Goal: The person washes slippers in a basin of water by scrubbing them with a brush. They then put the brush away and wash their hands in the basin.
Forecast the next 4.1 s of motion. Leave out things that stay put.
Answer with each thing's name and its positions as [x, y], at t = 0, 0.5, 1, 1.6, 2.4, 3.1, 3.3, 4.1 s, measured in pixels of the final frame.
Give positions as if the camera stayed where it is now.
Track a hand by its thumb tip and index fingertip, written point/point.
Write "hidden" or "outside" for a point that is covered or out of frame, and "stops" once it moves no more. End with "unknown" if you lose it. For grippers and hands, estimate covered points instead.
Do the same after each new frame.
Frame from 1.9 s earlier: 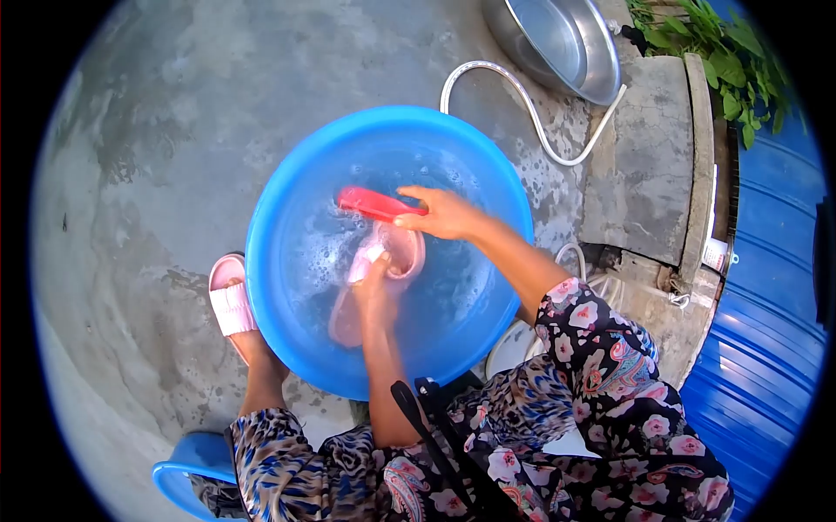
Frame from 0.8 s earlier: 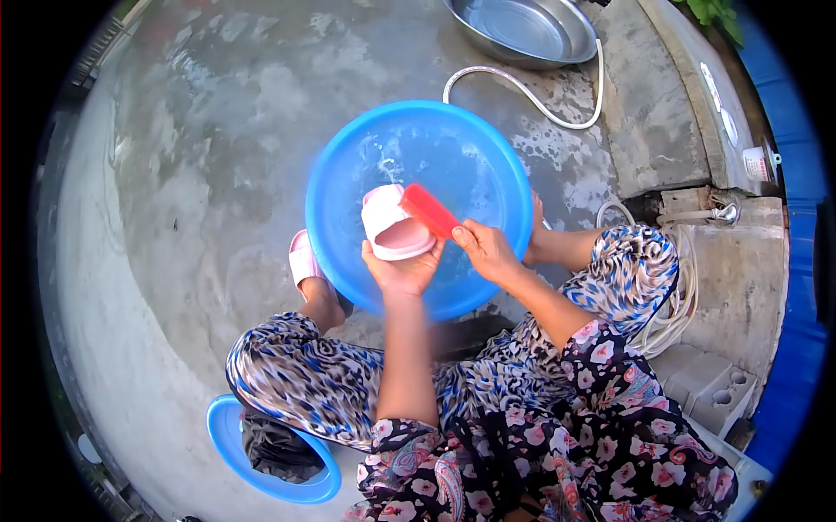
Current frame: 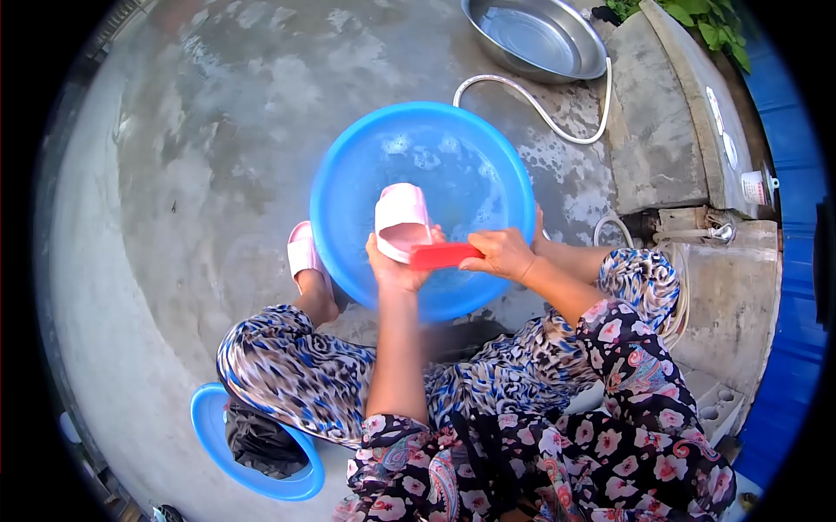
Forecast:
pink slipper: [402, 222] [403, 210] [407, 207] [376, 203] [385, 199] [393, 199] [375, 206] [388, 198]
red scrubbing brush: [447, 256] [440, 253] [408, 240] [456, 196] [417, 247] [415, 236] [404, 248] [435, 232]
left hand: [381, 230]/[419, 213] [385, 217]/[416, 209] [384, 223]/[412, 208] [351, 224]/[388, 196] [367, 224]/[403, 198] [371, 226]/[395, 201] [364, 232]/[390, 209] [375, 221]/[397, 201]
right hand: [463, 269]/[479, 250] [446, 276]/[468, 268] [418, 261]/[443, 258] [451, 213]/[464, 200] [428, 260]/[446, 249] [416, 251]/[416, 227] [422, 262]/[418, 238] [458, 250]/[452, 222]

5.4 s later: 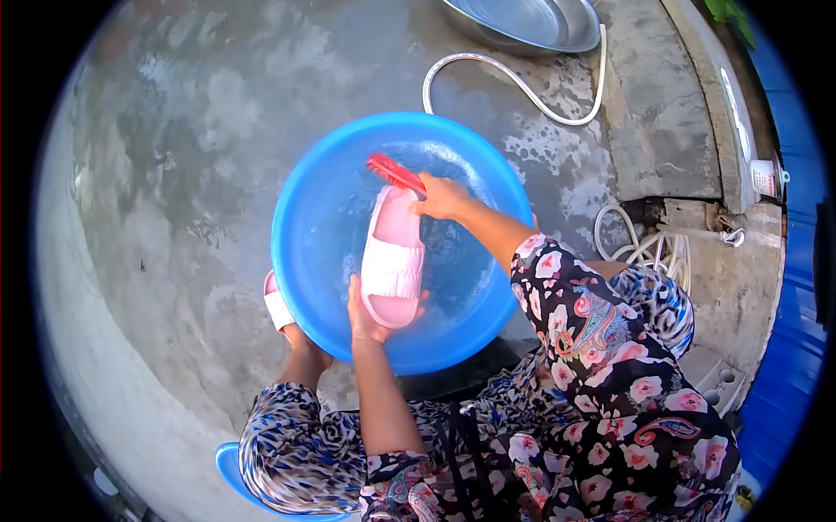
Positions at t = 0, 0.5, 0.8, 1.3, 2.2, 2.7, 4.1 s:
pink slipper: [393, 258] [364, 243] [403, 218] [357, 261] [376, 240] [407, 277] [352, 284]
red scrubbing brush: [400, 176] [435, 284] [434, 284] [432, 257] [377, 289] [381, 233] [429, 324]
left hand: [352, 274]/[397, 262] [385, 282]/[381, 245] [412, 271]/[393, 232] [348, 277]/[381, 260] [379, 286]/[397, 271] [393, 287]/[414, 280] [336, 300]/[369, 267]
right hand: [413, 207]/[416, 179] [416, 274]/[423, 287] [423, 283]/[428, 303] [439, 279]/[441, 255] [399, 311]/[397, 277] [398, 251]/[400, 225] [447, 336]/[439, 309]

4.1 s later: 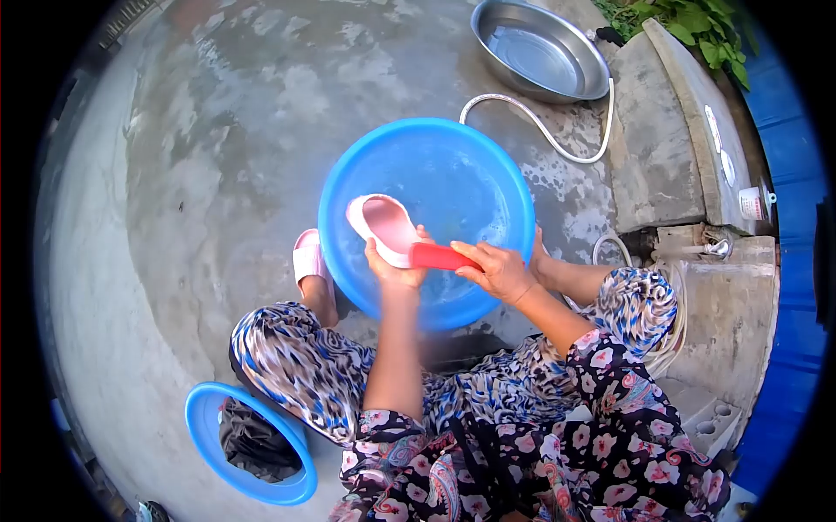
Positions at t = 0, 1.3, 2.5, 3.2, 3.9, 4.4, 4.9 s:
pink slipper: [385, 228] [390, 229] [409, 220] [391, 217] [396, 222] [407, 222] [398, 215]
red scrubbing brush: [445, 257] [431, 245] hidden [417, 231] [393, 211] [378, 199] [398, 206]
left hand: [369, 237]/[402, 219] [403, 243]/[416, 236] [379, 217]/[400, 206] [361, 212]/[383, 201] [367, 220]/[388, 206] [377, 220]/[402, 204] [370, 213]/[393, 200]
right hand: [458, 273]/[455, 244] [448, 269]/[439, 252] [430, 237]/[423, 221] [429, 249]/[430, 244] [403, 222]/[406, 222] [398, 221]/[395, 212] [408, 212]/[408, 207]

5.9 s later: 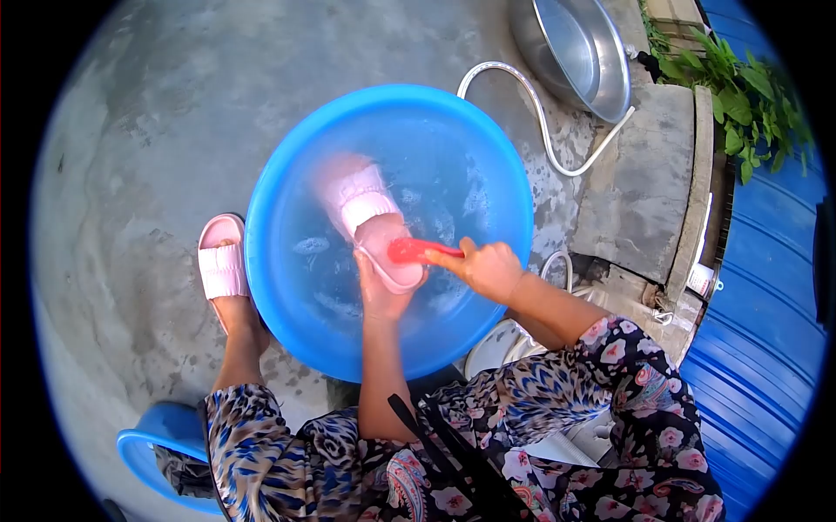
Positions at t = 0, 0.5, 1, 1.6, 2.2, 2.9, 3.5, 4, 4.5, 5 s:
pink slipper: [367, 219] [376, 211] [374, 213] [373, 214] [379, 211] [374, 210] [374, 212] [369, 211] [381, 208] [380, 223]
red scrubbing brush: [428, 252] [427, 285] [448, 260] [440, 289] [441, 264] [391, 256] [467, 223] [444, 302] [425, 300] [435, 208]
left hand: [350, 251]/[391, 231] [353, 252]/[396, 231] [357, 252]/[396, 226] [353, 255]/[397, 228] [356, 249]/[399, 225] [355, 248]/[401, 225] [393, 255]/[408, 235] [395, 248]/[398, 238] [386, 248]/[390, 245] [382, 256]/[373, 249]
right hand: [463, 263]/[434, 242] [446, 313]/[431, 286] [479, 279]/[455, 258] [463, 316]/[448, 291] [465, 293]/[447, 270] [407, 287]/[398, 256] [469, 253]/[474, 227] [451, 333]/[459, 302] [442, 333]/[443, 302] [433, 237]/[442, 215]

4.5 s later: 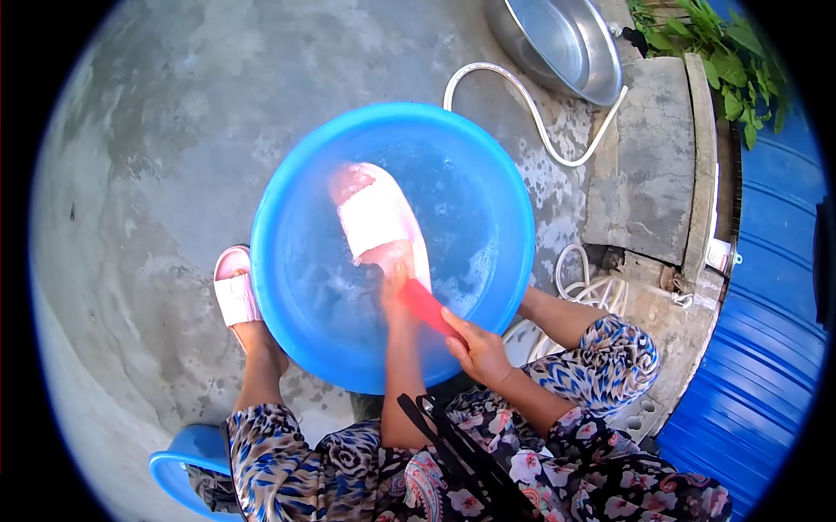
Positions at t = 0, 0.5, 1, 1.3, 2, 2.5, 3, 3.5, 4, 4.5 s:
pink slipper: [381, 224] [383, 239] [391, 241] [390, 257] [382, 259] [373, 252] [379, 255] [391, 263] [380, 280] [395, 263]
red scrubbing brush: [430, 311] [431, 219] [435, 213] [436, 231] [388, 256] [408, 288] [400, 275] [395, 276] [394, 203] [375, 291]
left hand: [390, 263]/[396, 259] [388, 270]/[380, 264] [383, 269]/[366, 269] [362, 243]/[379, 230] [337, 251]/[369, 227] [322, 259]/[358, 216] [323, 266]/[362, 235] [325, 260]/[382, 232] [386, 255]/[402, 249] [431, 272]/[424, 256]
right hand: [450, 341]/[447, 310] [432, 247]/[439, 225] [407, 222]/[416, 218] [413, 250]/[418, 242] [405, 289]/[398, 258] [423, 322]/[421, 293] [417, 301]/[412, 274] [421, 304]/[406, 275] [408, 221]/[403, 209] [403, 304]/[383, 275]

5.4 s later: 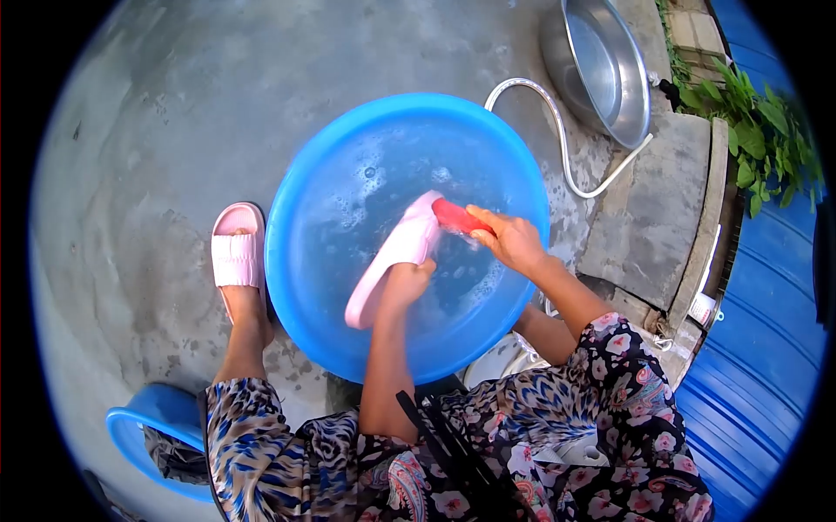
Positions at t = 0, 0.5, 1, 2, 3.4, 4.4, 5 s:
pink slipper: [397, 257] [383, 258] [395, 266] [404, 237] outside outside outside
red scrubbing brush: [464, 219] [430, 225] [443, 207] [445, 258] [726, 373] [537, 340] [537, 322]
left hand: [429, 262]/[424, 231] [426, 255]/[423, 221] [425, 267]/[421, 238] [400, 228]/[404, 222] [216, 399]/[214, 337] [174, 372]/[193, 342] [136, 442]/[131, 385]
right hand: [475, 239]/[471, 210] [452, 242]/[445, 212] [452, 220]/[450, 197] [438, 279]/[444, 256] [716, 393]/[727, 354] [538, 353]/[527, 331] [538, 331]/[529, 313]

